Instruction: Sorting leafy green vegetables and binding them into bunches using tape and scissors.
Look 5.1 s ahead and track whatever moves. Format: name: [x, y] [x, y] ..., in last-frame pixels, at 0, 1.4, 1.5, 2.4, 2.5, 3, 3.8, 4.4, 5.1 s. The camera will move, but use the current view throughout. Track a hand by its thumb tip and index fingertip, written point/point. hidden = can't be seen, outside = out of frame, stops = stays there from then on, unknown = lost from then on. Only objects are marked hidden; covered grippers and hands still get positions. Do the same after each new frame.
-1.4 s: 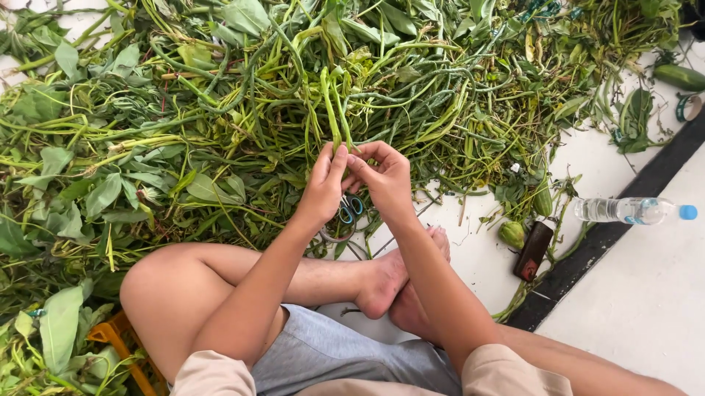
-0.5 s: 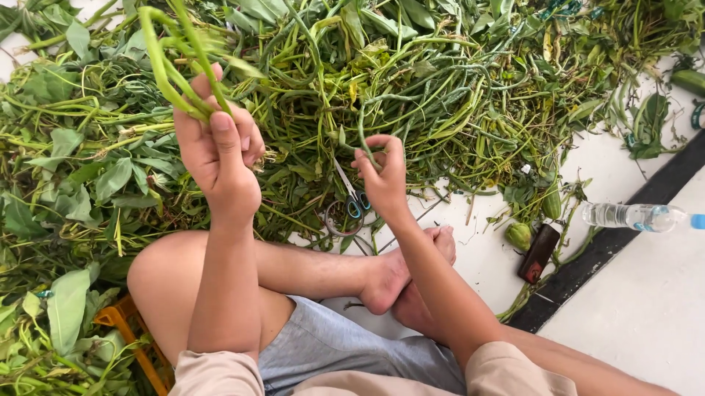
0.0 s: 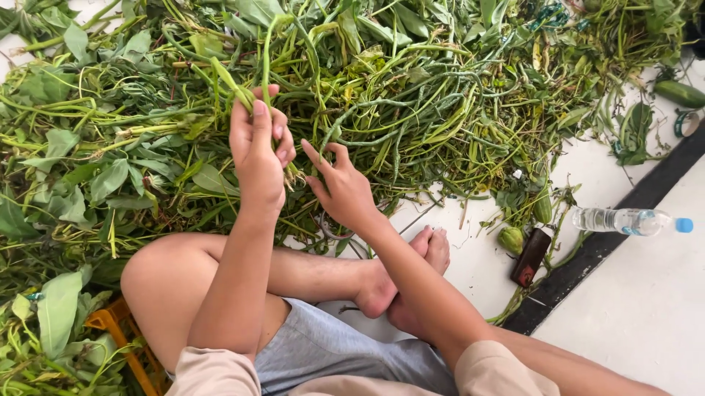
bunch of leafy green stems: [256, 97] [296, 102] [301, 105] [332, 115] [339, 120] [355, 128] [330, 116] [288, 105] [363, 133]
left hand: [255, 106]/[273, 88] [322, 133]/[321, 112] [324, 137]/[325, 116] [375, 171]/[357, 128] [382, 179]/[365, 132] [386, 172]/[380, 153] [345, 137]/[352, 137] [302, 121]/[313, 121] [370, 156]/[376, 160]
right hand: [312, 176]/[305, 140] [469, 52]/[472, 39] [528, 4]/outside [509, 45]/[518, 21] [486, 45]/[494, 26] [450, 124]/[446, 106] [362, 179]/[352, 153] [413, 129]/[410, 125] [376, 145]/[386, 128]

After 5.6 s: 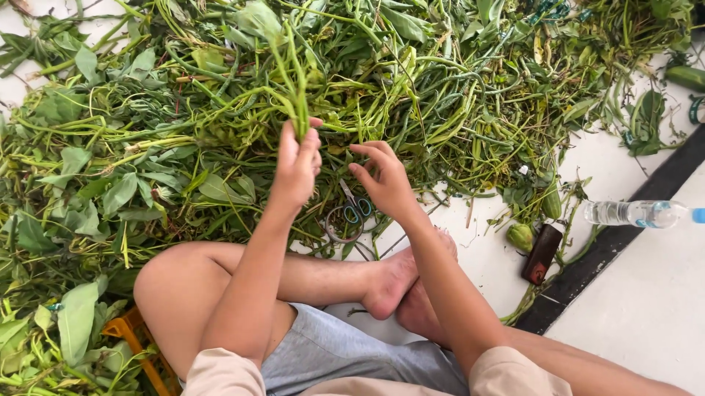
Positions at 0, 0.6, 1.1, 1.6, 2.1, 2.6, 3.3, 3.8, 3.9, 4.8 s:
bunch of leafy green stems: [298, 108] [322, 118] [276, 106] [268, 103] [324, 117] [310, 112] [287, 105] [287, 104] [292, 109] [310, 118]
left hand: [313, 127]/[322, 120] [335, 137]/[344, 132] [291, 124]/[298, 111] [291, 119]/[293, 112] [344, 130]/[344, 130] [323, 126]/[333, 121] [298, 118]/[307, 118] [300, 117]/[306, 119] [308, 121]/[311, 122] [329, 130]/[328, 129]
right hand: [353, 165]/[350, 146] [342, 179]/[332, 174] [349, 135]/[351, 128] [419, 54]/[416, 53] [396, 104]/[391, 103] [375, 112]/[371, 107] [383, 118]/[386, 118] [379, 149]/[388, 134] [370, 154]/[380, 135] [384, 139]/[380, 132]

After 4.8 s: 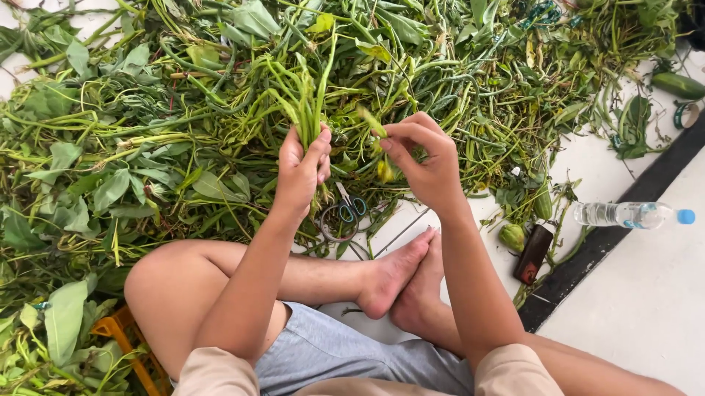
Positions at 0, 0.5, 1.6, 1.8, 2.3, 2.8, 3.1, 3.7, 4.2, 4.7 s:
bunch of leafy green stems: [307, 119] [342, 127] [284, 110] [284, 111] [293, 114] [312, 122] [324, 124] [292, 112] [295, 113] [301, 115]
left hand: [326, 131]/[326, 130] [353, 147]/[358, 151] [299, 122]/[304, 121] [298, 120]/[304, 118] [313, 125]/[317, 130] [338, 141]/[334, 136] [339, 140]/[343, 134] [308, 127]/[313, 124] [313, 128]/[318, 129] [306, 124]/[324, 129]
right hand: [382, 140]/[378, 132] [358, 152]/[349, 141] [375, 129]/[387, 115] [377, 130]/[387, 117] [383, 129]/[381, 107] [376, 146]/[366, 145] [337, 180]/[341, 187] [359, 134]/[362, 125] [381, 118]/[382, 120] [366, 146]/[352, 146]

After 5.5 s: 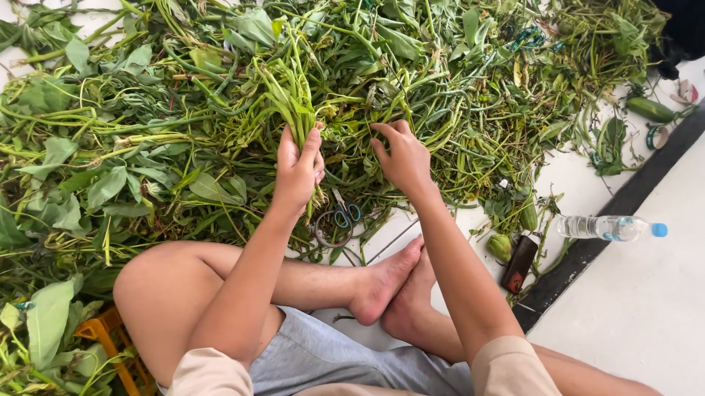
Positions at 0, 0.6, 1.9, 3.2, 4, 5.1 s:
bunch of leafy green stems: [297, 114] [292, 120] [302, 128] [308, 128] [312, 126] [305, 133]
left hand: [314, 130]/[321, 127] [321, 133]/[316, 134] [321, 140]/[330, 137] [337, 148]/[335, 160] [333, 145]/[337, 149] [346, 153]/[330, 143]
right hand: [374, 140]/[374, 129] [411, 132]/[408, 127] [383, 145]/[396, 134] [469, 163]/[446, 162] [408, 105]/[411, 82] [429, 99]/[432, 98]

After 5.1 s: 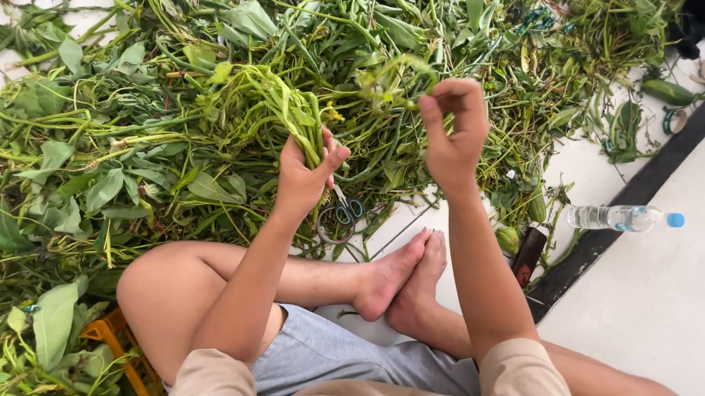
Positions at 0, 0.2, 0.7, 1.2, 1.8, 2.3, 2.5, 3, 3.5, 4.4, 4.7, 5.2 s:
bunch of leafy green stems: [303, 128] [305, 128] [315, 131] [347, 139] [325, 129] [274, 104] [291, 116] [305, 121] [272, 126] [315, 137] [317, 137] [311, 131]
left hand: [344, 148]/[329, 137] [352, 164]/[329, 132] [356, 173]/[340, 133] [377, 182]/[366, 159] [343, 147]/[342, 155] [298, 121]/[309, 124] [314, 127]/[320, 129] [321, 144]/[323, 147] [303, 128]/[300, 137] [337, 153]/[330, 162] [336, 156]/[331, 162] [331, 151]/[333, 140]
right hand: [429, 91]/[431, 90] [475, 89]/[490, 85] [537, 128]/[554, 115] [404, 111]/[406, 108] [362, 170]/[359, 165] [368, 143]/[364, 141] [357, 117]/[350, 105] [354, 106]/[353, 102] [386, 60]/[390, 55] [343, 155]/[330, 163] [340, 162]/[327, 166] [334, 171]/[318, 165]

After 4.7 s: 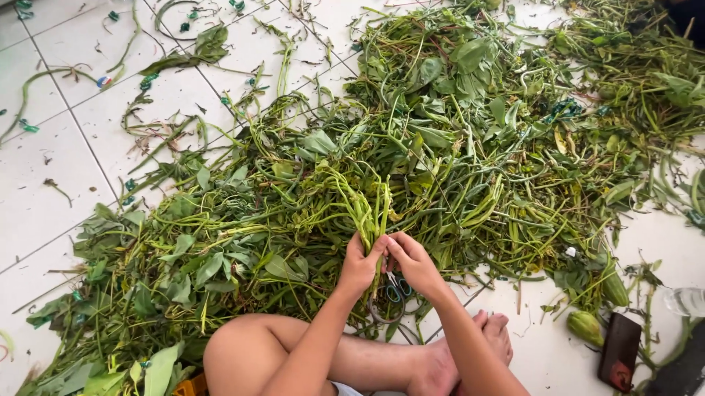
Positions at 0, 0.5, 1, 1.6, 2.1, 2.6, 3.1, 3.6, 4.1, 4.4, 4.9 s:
bunch of leafy green stems: [369, 220] [363, 216] [357, 213] [366, 210] [315, 195] [320, 199] [320, 198] [342, 203] [355, 205] [366, 211] [371, 212]
roll of green tape: [386, 305] [386, 305] [386, 305] [386, 305] [386, 305] [373, 297] [370, 274] [382, 233] [391, 224] [393, 236] [394, 236]
blue-handled scissors: [394, 284] [394, 284] [394, 284] [394, 284] [394, 284] [386, 273] [379, 275] [368, 277] stops
left hand: [386, 236]/[382, 241] [380, 234]/[382, 223] [376, 232]/[373, 218] [387, 234]/[384, 217] [341, 209]/[339, 209] [346, 209]/[339, 217] [345, 206]/[339, 214] [368, 212]/[360, 225] [381, 232]/[363, 231] [387, 240]/[376, 231] [387, 235]/[381, 232]
right hand: [390, 240]/[379, 244] [384, 250]/[371, 243] [382, 252]/[378, 242] [383, 250]/[378, 236] [385, 263]/[384, 259] [365, 294]/[385, 305] [383, 269]/[379, 274] [398, 246]/[399, 253] [401, 238]/[403, 241] [401, 228]/[404, 216] [419, 220]/[423, 222]

